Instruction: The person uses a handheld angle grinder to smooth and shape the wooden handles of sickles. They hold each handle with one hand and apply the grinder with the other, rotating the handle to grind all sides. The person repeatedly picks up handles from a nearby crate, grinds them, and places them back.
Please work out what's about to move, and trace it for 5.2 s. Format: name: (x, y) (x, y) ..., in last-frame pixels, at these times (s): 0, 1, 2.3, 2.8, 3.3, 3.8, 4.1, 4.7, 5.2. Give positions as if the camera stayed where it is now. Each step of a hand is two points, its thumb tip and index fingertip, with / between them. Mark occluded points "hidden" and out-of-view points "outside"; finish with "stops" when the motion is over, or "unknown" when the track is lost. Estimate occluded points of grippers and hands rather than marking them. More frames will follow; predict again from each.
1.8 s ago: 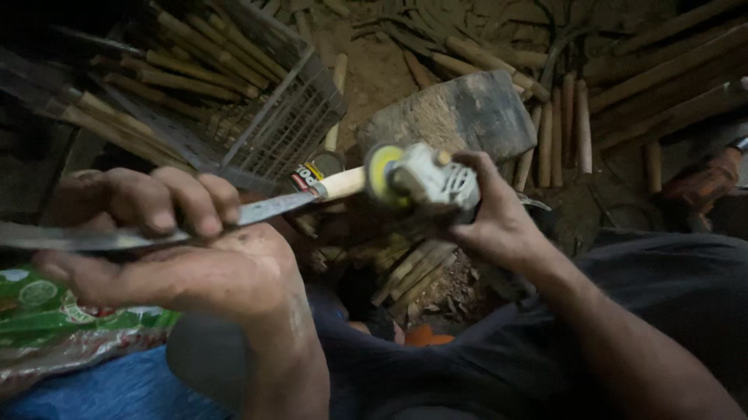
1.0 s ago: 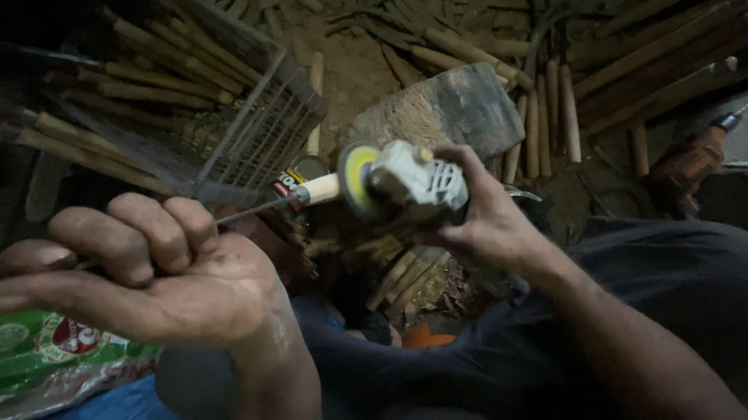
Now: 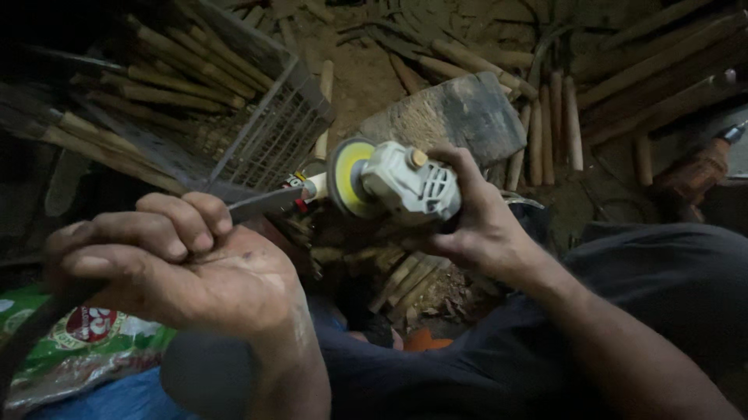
angle grinder with yellow disc: (411, 187) (415, 181) (484, 154) (439, 163) (435, 155) (416, 167) (441, 155) (552, 124) (658, 102)
sickle with wooden handle: (271, 202) (264, 202) (245, 153) (256, 149) (265, 145) (254, 158) (236, 139) (251, 52) (335, 53)
left hand: (95, 263)/(128, 226) (112, 263)/(112, 233) (79, 151)/(98, 123) (15, 185)/(138, 169) (52, 173)/(159, 169) (47, 164)/(115, 140) (76, 121)/(110, 90) (354, 125)/(335, 93) (363, 163)/(357, 112)
right hand: (410, 248)/(424, 160) (411, 237)/(428, 155) (449, 199)/(492, 120) (426, 218)/(449, 129) (419, 199)/(447, 130) (416, 218)/(421, 142) (422, 196)/(455, 131) (503, 163)/(583, 79) (613, 146)/(697, 50)

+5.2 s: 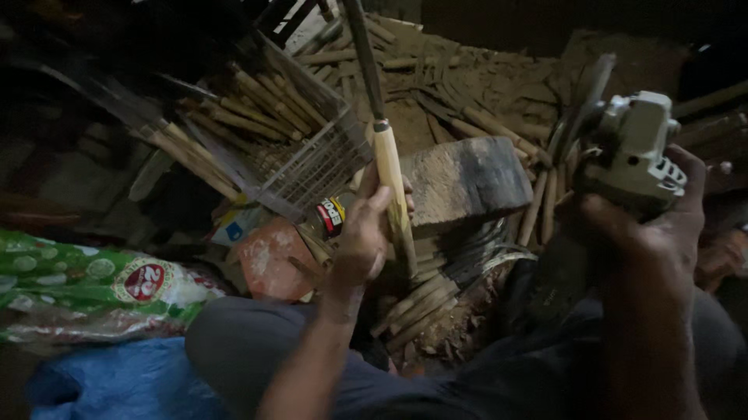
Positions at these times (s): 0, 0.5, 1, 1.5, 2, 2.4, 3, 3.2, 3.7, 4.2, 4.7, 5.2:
angle grinder with yellow disc: (619, 169) (589, 182) (523, 193) (469, 204) (421, 214) (475, 182) (592, 165) (602, 176) (577, 177) (540, 185) (540, 206) (538, 205)
sickle with wooden handle: (378, 105) (384, 112) (327, 148) (319, 168) (307, 189) (311, 148) (404, 145) (436, 187) (445, 258) (402, 237) hidden hidden
left hand: (385, 190)/(387, 151) (402, 205)/(388, 157) (369, 171)/(370, 163) (347, 182)/(345, 168) (335, 194)/(330, 179) (336, 161)/(348, 135) (410, 212)/(401, 188) (432, 223)/(424, 198) (426, 274)/(422, 266) (320, 166)/(333, 163) (266, 109)/(267, 109) (257, 78)/(233, 77)
right hand: (580, 197)/(654, 135) (555, 212)/(611, 153) (489, 221)/(544, 164) (443, 243)/(481, 183) (407, 259)/(430, 189) (451, 219)/(496, 168) (554, 195)/(608, 144) (557, 202)/(616, 149) (538, 206)/(600, 151) (511, 214)/(560, 163) (514, 228)/(557, 184) (501, 211)/(543, 185)

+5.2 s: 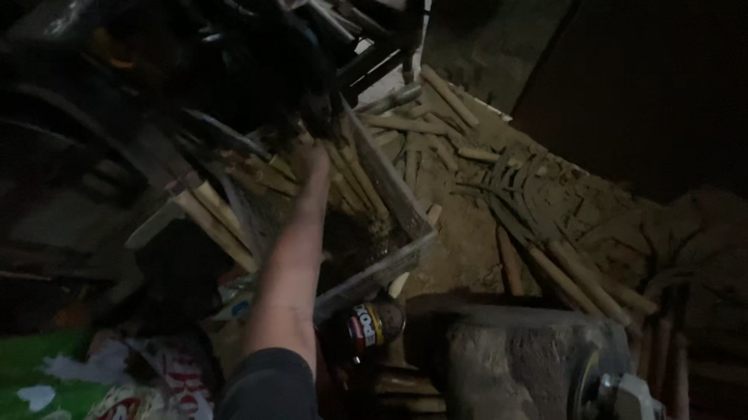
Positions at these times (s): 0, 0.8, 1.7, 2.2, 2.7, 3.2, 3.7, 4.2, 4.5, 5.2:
angle grinder with yellow disc: (624, 399) (617, 407) outside outside outside outside outside outside outside outside
sickle with wooden handle: (316, 131) (332, 152) (468, 323) (421, 357) (392, 416) outside outside outside outside outside
left hand: (320, 138)/(291, 127) (364, 172)/(352, 137) (496, 380)/(503, 364) (371, 360)/(389, 260) (290, 417)/(370, 368) outside outside outside outside outside
right hand: (578, 393)/(628, 366) outside/(652, 386) outside outside outside outside outside outside outside outside/(556, 417)

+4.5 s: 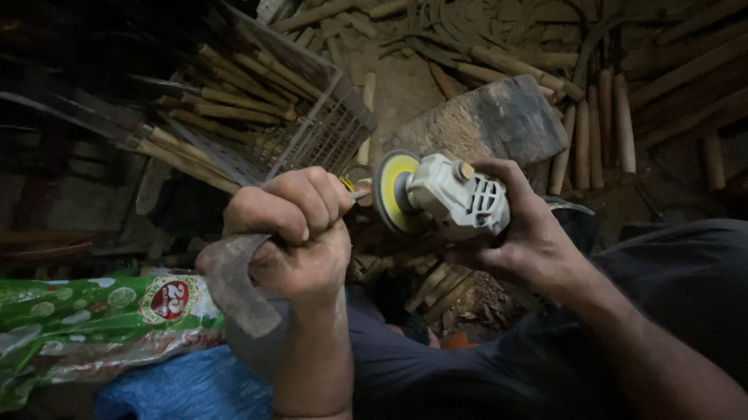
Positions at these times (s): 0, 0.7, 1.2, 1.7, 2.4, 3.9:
angle grinder with yellow disc: (458, 198) (463, 186) (461, 185) (464, 185) (459, 188) (489, 181)
sickle with wooden handle: (330, 203) (317, 208) (316, 205) (312, 206) (321, 210) (314, 188)
left hand: (257, 253)/(298, 230) (221, 264)/(275, 232) (209, 257)/(262, 231) (197, 256)/(256, 234) (214, 271)/(268, 242) (168, 214)/(236, 186)
right hand: (454, 261)/(466, 170) (451, 236)/(476, 159) (460, 233)/(476, 161) (451, 227)/(479, 156) (451, 237)/(471, 162) (465, 231)/(502, 151)

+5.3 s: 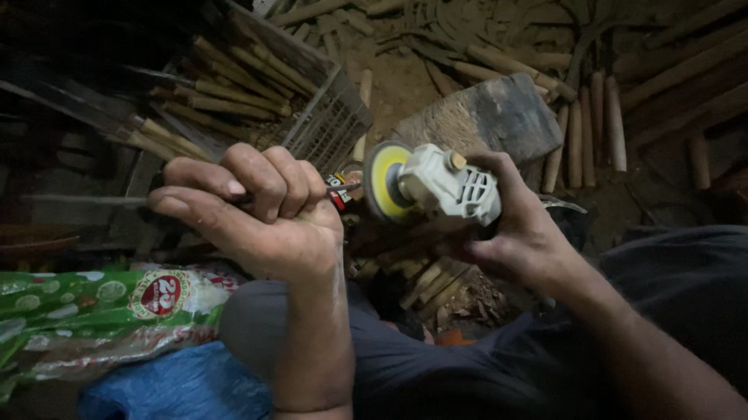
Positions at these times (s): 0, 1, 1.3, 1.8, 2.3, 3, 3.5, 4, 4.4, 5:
angle grinder with yellow disc: (450, 189) (441, 191) (451, 183) (451, 185) (473, 183) (449, 207) (456, 202) (459, 195) (454, 198) (460, 192)
sickle with wooden handle: (323, 191) (312, 194) (305, 195) (306, 198) (306, 202) (321, 215) (317, 210) (319, 212) (319, 216) (312, 219)
left hand: (155, 207)/(236, 190) (153, 218)/(222, 199) (146, 219)/(218, 204) (150, 227)/(218, 211) (121, 198)/(219, 194) (139, 227)/(244, 213) (136, 216)/(242, 212) (134, 218)/(238, 212) (141, 223)/(241, 215) (122, 231)/(222, 224)
right hand: (450, 255)/(459, 161) (439, 250)/(450, 167) (442, 232)/(463, 159) (439, 238)/(461, 158) (456, 224)/(492, 157) (442, 270)/(457, 179) (449, 257)/(465, 171) (447, 247)/(470, 168) (444, 241)/(462, 175) (452, 239)/(475, 171)

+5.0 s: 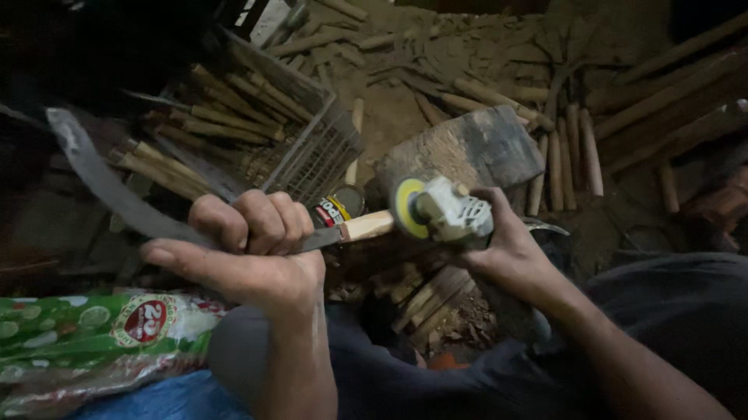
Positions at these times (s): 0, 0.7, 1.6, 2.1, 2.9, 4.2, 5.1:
angle grinder with yellow disc: (451, 215) (454, 219) (454, 221) (445, 229) (490, 194) (447, 215) (444, 218)
sickle with wooden handle: (311, 240) (315, 241) (318, 245) (319, 247) (296, 210) (325, 220) (329, 223)
left hand: (120, 252)/(221, 245) (131, 262)/(222, 254) (145, 261)/(244, 246) (144, 268)/(240, 260) (151, 212)/(209, 173) (186, 244)/(254, 249) (191, 242)/(254, 247)
right hand: (445, 260)/(465, 194) (441, 265)/(466, 200) (440, 272)/(464, 193) (441, 282)/(456, 207) (472, 237)/(506, 176) (435, 274)/(455, 188) (438, 274)/(454, 192)

